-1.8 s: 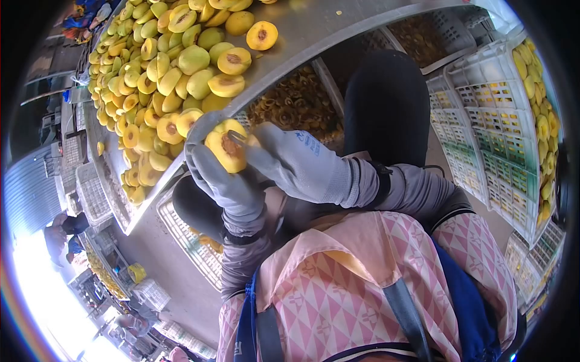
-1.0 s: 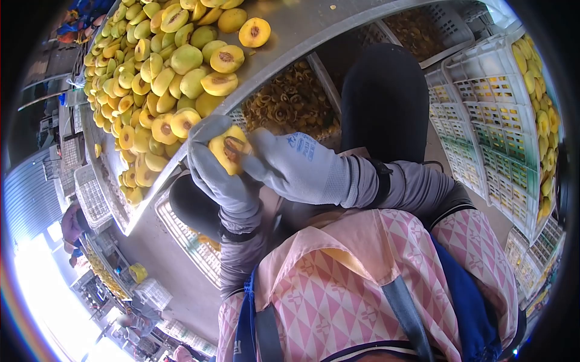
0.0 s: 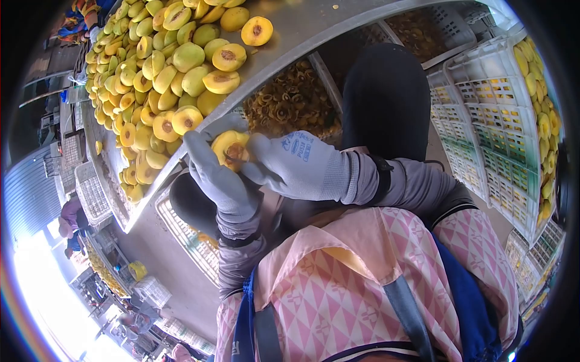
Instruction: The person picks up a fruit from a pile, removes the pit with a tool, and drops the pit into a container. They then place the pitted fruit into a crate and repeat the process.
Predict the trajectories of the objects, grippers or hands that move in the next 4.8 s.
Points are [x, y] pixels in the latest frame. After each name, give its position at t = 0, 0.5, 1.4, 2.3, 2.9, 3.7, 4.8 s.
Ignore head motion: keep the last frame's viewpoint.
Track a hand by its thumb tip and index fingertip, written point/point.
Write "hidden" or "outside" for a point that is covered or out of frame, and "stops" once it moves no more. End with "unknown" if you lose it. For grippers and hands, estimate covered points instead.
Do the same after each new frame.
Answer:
pitting tool with wooden handle: [246, 152] [247, 154] [255, 149] [232, 144] [227, 136] [242, 144] [247, 148]
yellow peach half: [231, 149] [232, 146] [193, 193] hidden hidden hidden hidden
yellow peach half: [166, 126] [166, 126] [166, 126] [154, 139] [209, 144] [224, 142] [235, 141]
left hand: [204, 134]/[227, 129] [201, 133]/[235, 119] [191, 181]/[169, 173] [159, 139]/[147, 129] [178, 142]/[198, 113] [190, 122]/[219, 112] [205, 130]/[224, 108]
right hand: [251, 175]/[256, 156] [238, 168]/[247, 176] [266, 165]/[272, 155] [232, 165]/[236, 147] [238, 156]/[243, 143] [251, 166]/[254, 150] [245, 163]/[254, 159]

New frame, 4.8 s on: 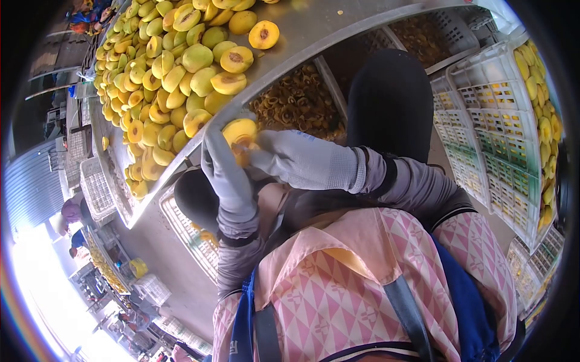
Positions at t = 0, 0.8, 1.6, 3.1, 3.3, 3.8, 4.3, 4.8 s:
pitting tool with wooden handle: [251, 146] [260, 146] [269, 153] [251, 147] [247, 139] [261, 125] [259, 133] [249, 127]
yellow peach half: [163, 156] [163, 156] [149, 170] [172, 136] [214, 138] [217, 135] hidden hidden
left hand: [212, 127]/[231, 108] [232, 130]/[240, 112] [152, 177]/[140, 171] [177, 154]/[161, 123] [202, 167]/[201, 118] [224, 158]/[197, 109] [136, 151]/[114, 139] [177, 134]/[164, 119]
right hand: [249, 160]/[258, 157] [257, 158]/[253, 155] [275, 163]/[278, 145] [251, 161]/[254, 145] [249, 157]/[254, 150] [261, 139]/[257, 123] [266, 157]/[261, 138] [244, 144]/[247, 134]

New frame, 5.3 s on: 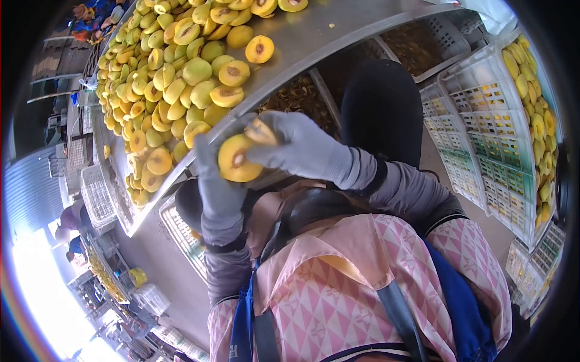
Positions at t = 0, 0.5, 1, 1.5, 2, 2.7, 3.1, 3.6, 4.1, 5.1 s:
pitting tool with wooden handle: [260, 133] [246, 139] [249, 146] [250, 151] [256, 144] [261, 154] [272, 145] [267, 119] [251, 128] [249, 137]
yellow peach half: [239, 158] [230, 145] [235, 145] [239, 144] [242, 137] [163, 229] hidden hidden hidden hidden
yellow peach half: [227, 95] [227, 95] [227, 95] [227, 95] [227, 95] [227, 95] [227, 95] [222, 96] [227, 139] [237, 138]
left hand: [240, 154]/[220, 126] [223, 137]/[218, 116] [234, 131]/[232, 121] [208, 132]/[237, 122] [220, 134]/[234, 117] [146, 223]/[151, 213] [185, 128]/[174, 120] [226, 94]/[214, 77] [218, 126]/[219, 107] [224, 128]/[230, 116]
right hand: [246, 150]/[246, 134] [253, 158]/[256, 145] [257, 165]/[263, 155] [255, 167]/[265, 158] [256, 156]/[265, 149] [270, 166]/[282, 158] [276, 165]/[277, 146] [268, 133]/[270, 117] [256, 147]/[258, 128] [261, 159]/[263, 144]

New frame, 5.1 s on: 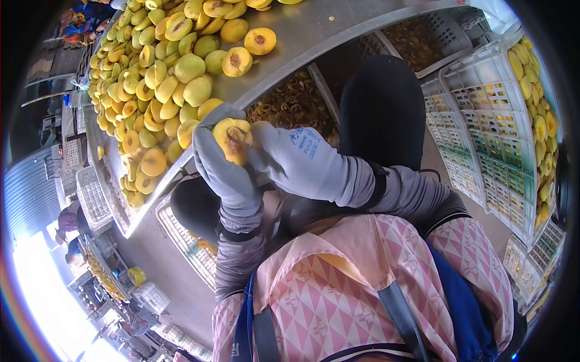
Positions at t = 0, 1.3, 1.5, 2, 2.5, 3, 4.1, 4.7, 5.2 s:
pitting tool with wooden handle: [246, 138] [253, 149] [255, 144] [278, 160] [268, 142] [273, 123] [248, 128] [251, 141] [254, 149]
yellow peach half: [237, 62] [237, 62] [237, 62] [237, 62] [237, 62] [242, 64] [230, 134] [235, 136] [244, 135]
left hand: [219, 130]/[225, 116] [216, 133]/[229, 115] [220, 128]/[232, 111] [242, 134]/[228, 118] [150, 217]/[144, 211] [247, 74]/[238, 48] [231, 124]/[218, 107] [221, 113]/[241, 111] [213, 114]/[246, 111]
right hand: [260, 162]/[261, 146] [251, 165]/[257, 164] [263, 159]/[269, 152] [270, 154]/[268, 165] [285, 167]/[275, 146] [273, 139]/[281, 122] [258, 149]/[254, 128] [258, 160]/[264, 148] [252, 169]/[256, 160]

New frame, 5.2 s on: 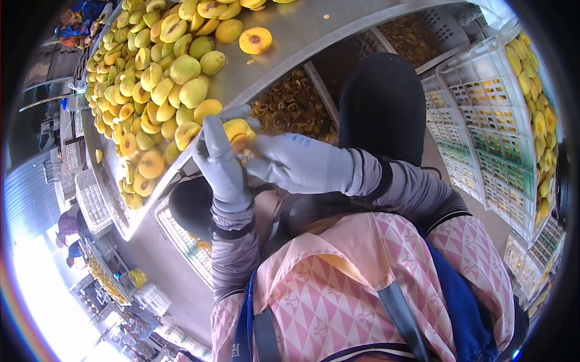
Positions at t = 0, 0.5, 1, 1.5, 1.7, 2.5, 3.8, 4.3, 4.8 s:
pitting tool with wooden handle: [249, 150] [272, 159] [269, 143] [270, 122] [273, 115] [244, 128] [255, 137] [269, 161] [262, 142]
yellow peach half: [256, 41] [256, 41] [256, 41] [269, 44] [250, 48] [218, 144] [244, 129] [220, 182] hidden
left hand: [207, 116]/[241, 112] [197, 121]/[228, 110] [145, 200]/[137, 192] [262, 60]/[244, 43] [250, 59]/[238, 47] [220, 144]/[209, 120] [211, 124]/[232, 104] [227, 149]/[216, 132] [170, 148]/[157, 128]
right hand: [247, 170]/[251, 161] [263, 145]/[260, 170] [274, 162]/[276, 144] [274, 138]/[279, 120] [274, 132]/[277, 114] [255, 151]/[259, 134] [261, 156]/[265, 145] [263, 156]/[263, 169] [269, 160]/[268, 137]

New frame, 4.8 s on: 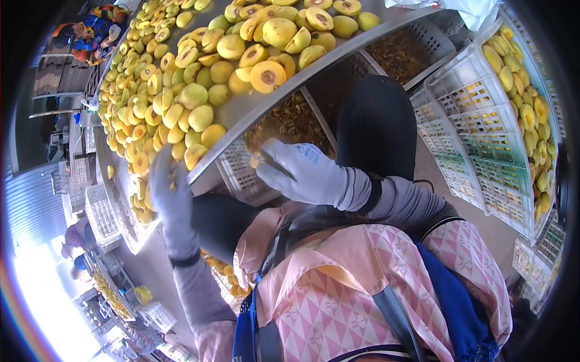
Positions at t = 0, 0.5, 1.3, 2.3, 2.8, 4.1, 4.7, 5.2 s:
pitting tool with wooden handle: [257, 160] [290, 110] [241, 159] [245, 164] [244, 165] [265, 168] [269, 132] hidden
yellow peach half: [240, 82] [239, 99] [220, 164] [231, 163] [232, 162] hidden hidden hidden
yellow peach half: hidden [243, 93] [243, 93] [243, 93] [243, 93] [243, 93] [229, 108] [234, 159]
left hand: [181, 165]/[170, 148] [246, 98]/[236, 90] [209, 156]/[213, 140] [216, 146]/[233, 141] [207, 152]/[223, 143] [163, 223]/[156, 216] [235, 114]/[229, 101] [225, 157]/[226, 138]
right hand: [263, 175]/[263, 156] [278, 119]/[275, 116] [245, 180]/[248, 162] [246, 188]/[250, 173] [244, 183]/[254, 176] [277, 180]/[276, 163] [277, 160]/[264, 144] [240, 177]/[248, 166]

